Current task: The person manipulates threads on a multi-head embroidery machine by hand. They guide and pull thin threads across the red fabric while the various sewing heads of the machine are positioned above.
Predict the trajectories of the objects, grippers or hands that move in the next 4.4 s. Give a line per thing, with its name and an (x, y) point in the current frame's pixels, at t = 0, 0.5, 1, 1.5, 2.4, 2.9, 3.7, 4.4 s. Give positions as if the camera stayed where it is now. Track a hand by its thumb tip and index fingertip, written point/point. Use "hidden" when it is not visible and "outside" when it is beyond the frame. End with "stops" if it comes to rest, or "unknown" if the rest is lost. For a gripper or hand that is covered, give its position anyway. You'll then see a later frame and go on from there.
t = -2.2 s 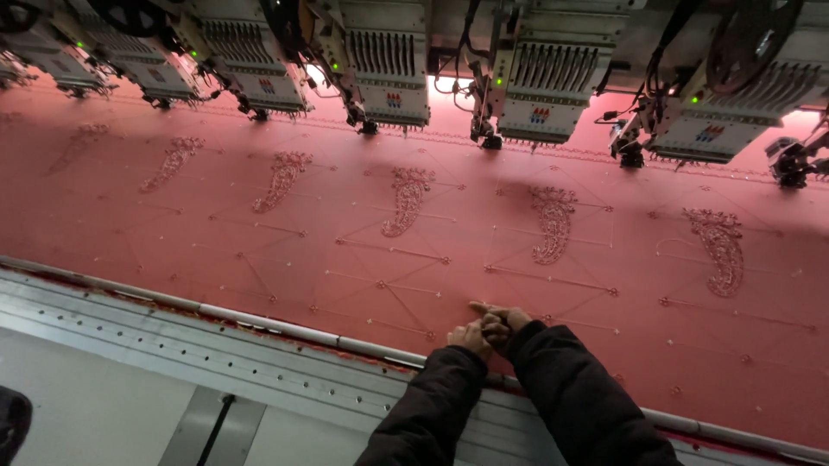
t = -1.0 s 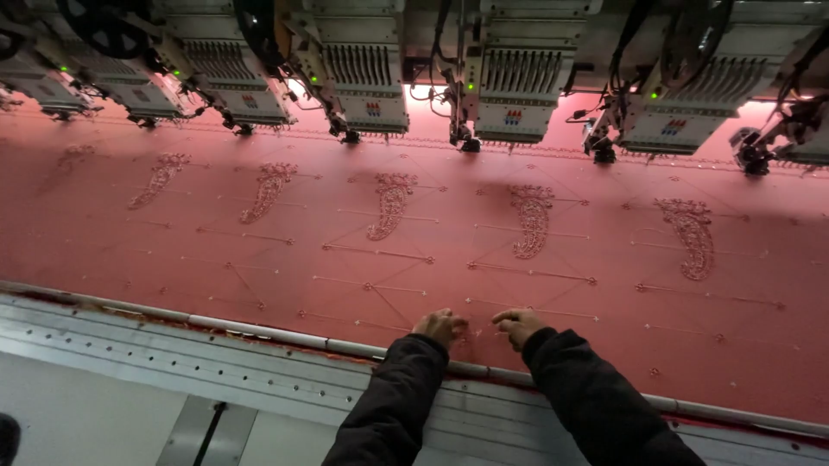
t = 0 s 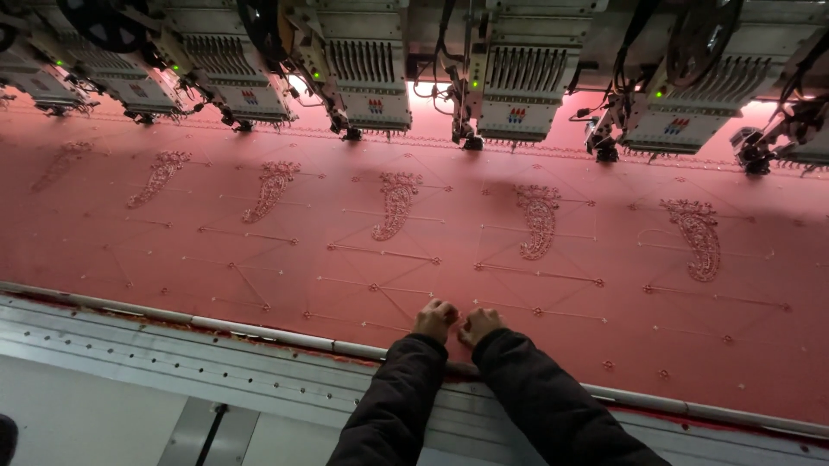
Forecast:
thin pale pink thread piece: (538, 312) (538, 312) (538, 312) (538, 312) (538, 312) (486, 303) (481, 295) (554, 309)
left hand: (460, 312)/(455, 310) (465, 325)/(461, 324) (452, 317)/(450, 315) (468, 330)/(461, 327) (484, 325)/(477, 316) (464, 297)/(466, 294) (462, 301)/(464, 300) (489, 299)/(489, 301)
right hand: (461, 329)/(473, 331) (478, 321)/(480, 320) (460, 334)/(464, 333) (463, 327)/(468, 327) (483, 331)/(485, 331) (488, 313)/(495, 301) (489, 306)/(492, 307) (577, 314)/(566, 315)

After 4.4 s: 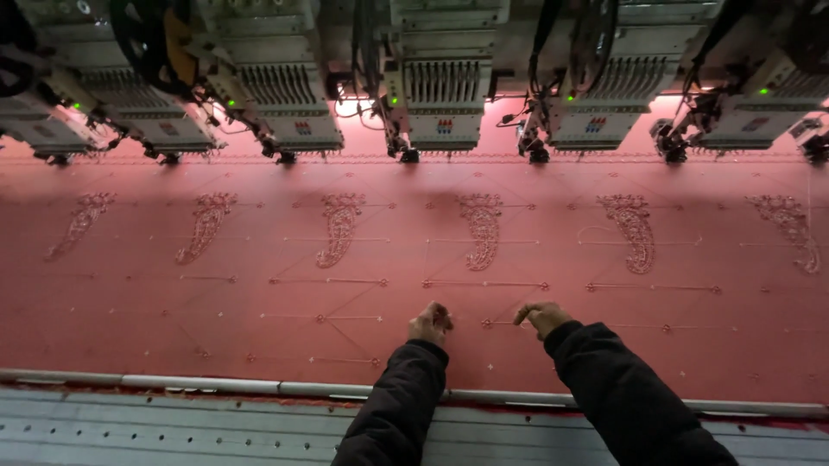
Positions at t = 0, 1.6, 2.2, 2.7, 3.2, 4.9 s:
left hand: (446, 313)/(446, 315) (504, 295)/(498, 302) (516, 296)/(503, 298) (520, 307)/(508, 300) (522, 310)/(514, 303) (432, 295)/(434, 302)
right hand: (531, 318)/(521, 320) (558, 302)/(546, 303) (533, 300)/(538, 302) (538, 301)/(536, 302) (548, 302)/(536, 298) (484, 292)/(490, 298)

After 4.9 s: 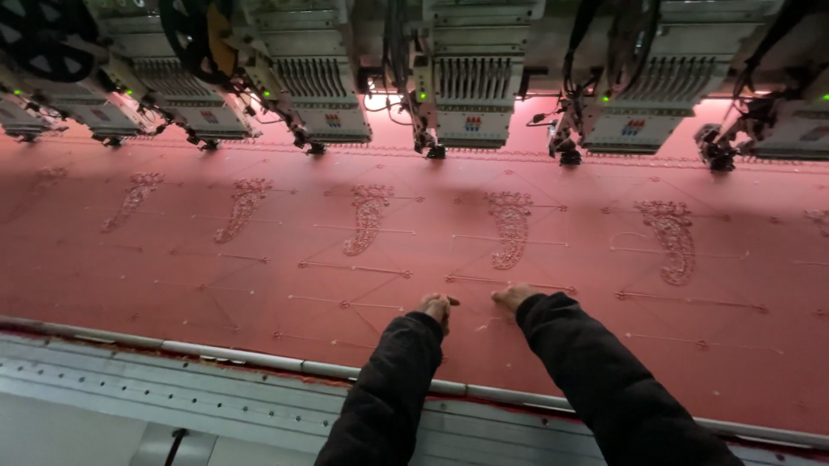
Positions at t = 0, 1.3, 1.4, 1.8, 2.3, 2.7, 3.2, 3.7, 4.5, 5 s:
long thin pink thread: (509, 283) (509, 283) (509, 283) (509, 283) (509, 283) (499, 289) (497, 294) (496, 294) (507, 305) (548, 317)
left hand: (443, 296)/(444, 303) (488, 309)/(491, 313) (494, 318)/(493, 320) (490, 338)/(492, 324) (477, 281)/(480, 281) (486, 306)/(480, 290) (477, 302)/(478, 293) (487, 310)/(485, 300) (505, 331)/(499, 323) (485, 351)/(488, 347)
right hand: (497, 297)/(503, 303) (559, 306)/(557, 307) (565, 300)/(558, 304) (532, 305)/(538, 293) (517, 304)/(526, 294) (518, 305)/(523, 295) (513, 304)/(518, 308) (525, 304)/(512, 306) (510, 328)/(511, 331) (497, 351)/(483, 343)

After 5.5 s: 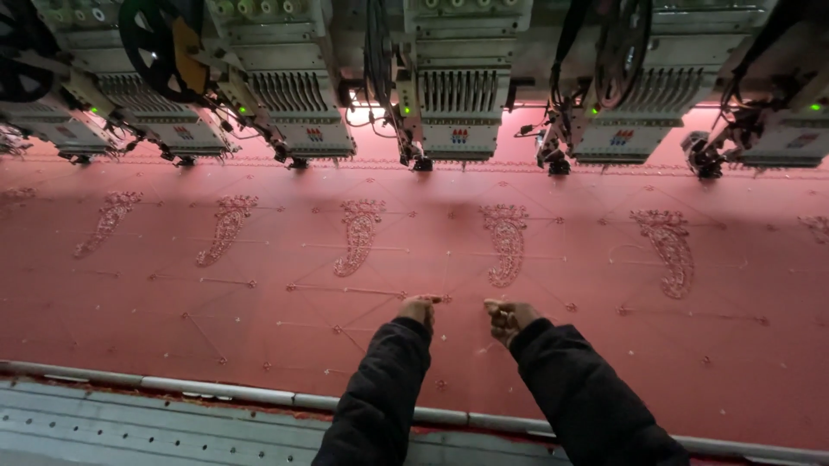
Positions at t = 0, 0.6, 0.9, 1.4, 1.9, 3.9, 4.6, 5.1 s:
left hand: (428, 302)/(427, 302) (472, 294)/(468, 294) (484, 303)/(485, 292) (498, 328)/(493, 326) (513, 348)/(515, 352) (531, 317)/(541, 322) (509, 278)/(495, 258) (506, 289)/(506, 266)
right hand: (496, 304)/(484, 303) (474, 270)/(479, 279) (502, 268)/(497, 268) (518, 297)/(505, 289) (567, 320)/(560, 315) (557, 358)/(551, 361) (513, 288)/(531, 260) (520, 290)/(526, 280)

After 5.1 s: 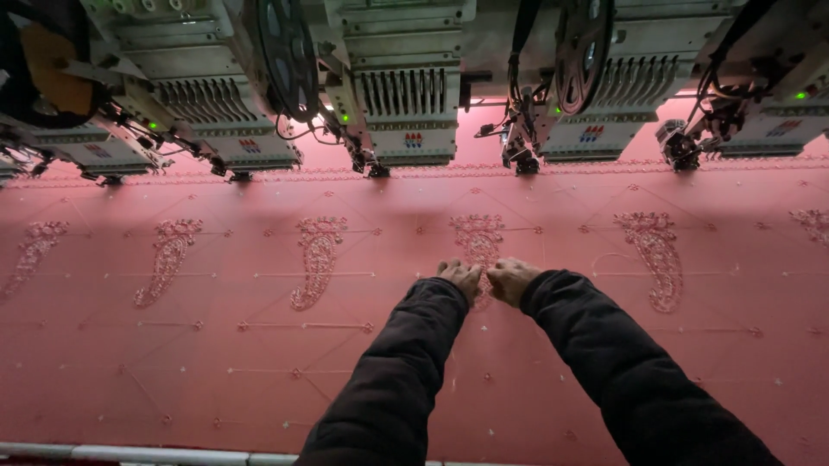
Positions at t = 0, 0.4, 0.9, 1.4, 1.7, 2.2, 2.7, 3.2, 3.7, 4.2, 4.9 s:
left hand: (476, 292)/(475, 267) (466, 304)/(471, 294) (421, 294)/(426, 293) (421, 287)/(427, 287) (430, 280)/(426, 284) (433, 277)/(433, 288) (440, 292)/(436, 290) (451, 304)/(443, 305) (497, 308)/(501, 313) (494, 300)/(504, 302) (537, 290)/(536, 289)
right hand: (489, 292)/(496, 281) (501, 290)/(494, 292) (463, 301)/(451, 299) (430, 265)/(427, 268) (437, 284)/(429, 274) (429, 271)/(431, 273) (426, 262)/(427, 268) (447, 283)/(443, 287) (522, 290)/(511, 282) (532, 273)/(520, 275) (524, 272)/(518, 265)

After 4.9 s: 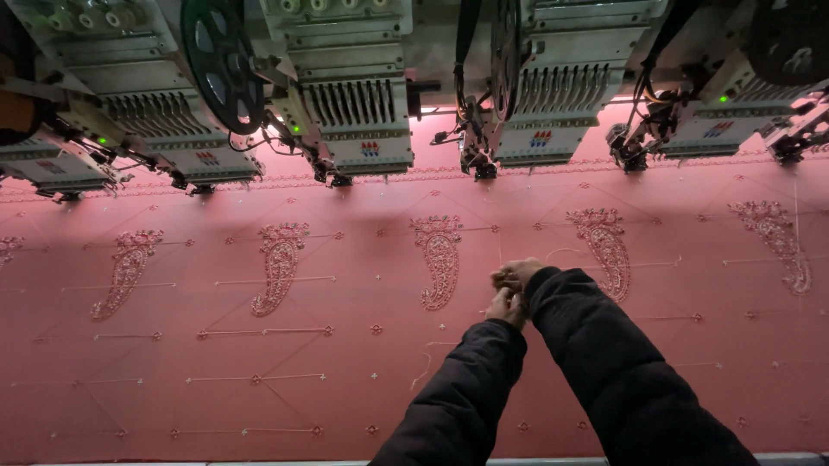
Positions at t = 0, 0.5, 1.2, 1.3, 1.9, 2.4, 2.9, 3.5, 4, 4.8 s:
left hand: (521, 296)/(520, 295) (520, 324)/(523, 327) (474, 280)/(482, 275) (475, 276)/(481, 267) (508, 257)/(513, 258) (530, 265)/(524, 267) (478, 278)/(478, 281) (448, 247)/(443, 234) (435, 247)/(437, 244) (424, 291)/(426, 286)
right hand: (509, 277)/(502, 271) (524, 295)/(522, 299) (504, 231)/(501, 237) (502, 231)/(501, 236) (515, 246)/(520, 249) (519, 239)/(522, 244) (484, 257)/(484, 255) (469, 245)/(476, 234) (464, 245)/(453, 239) (461, 283)/(453, 283)

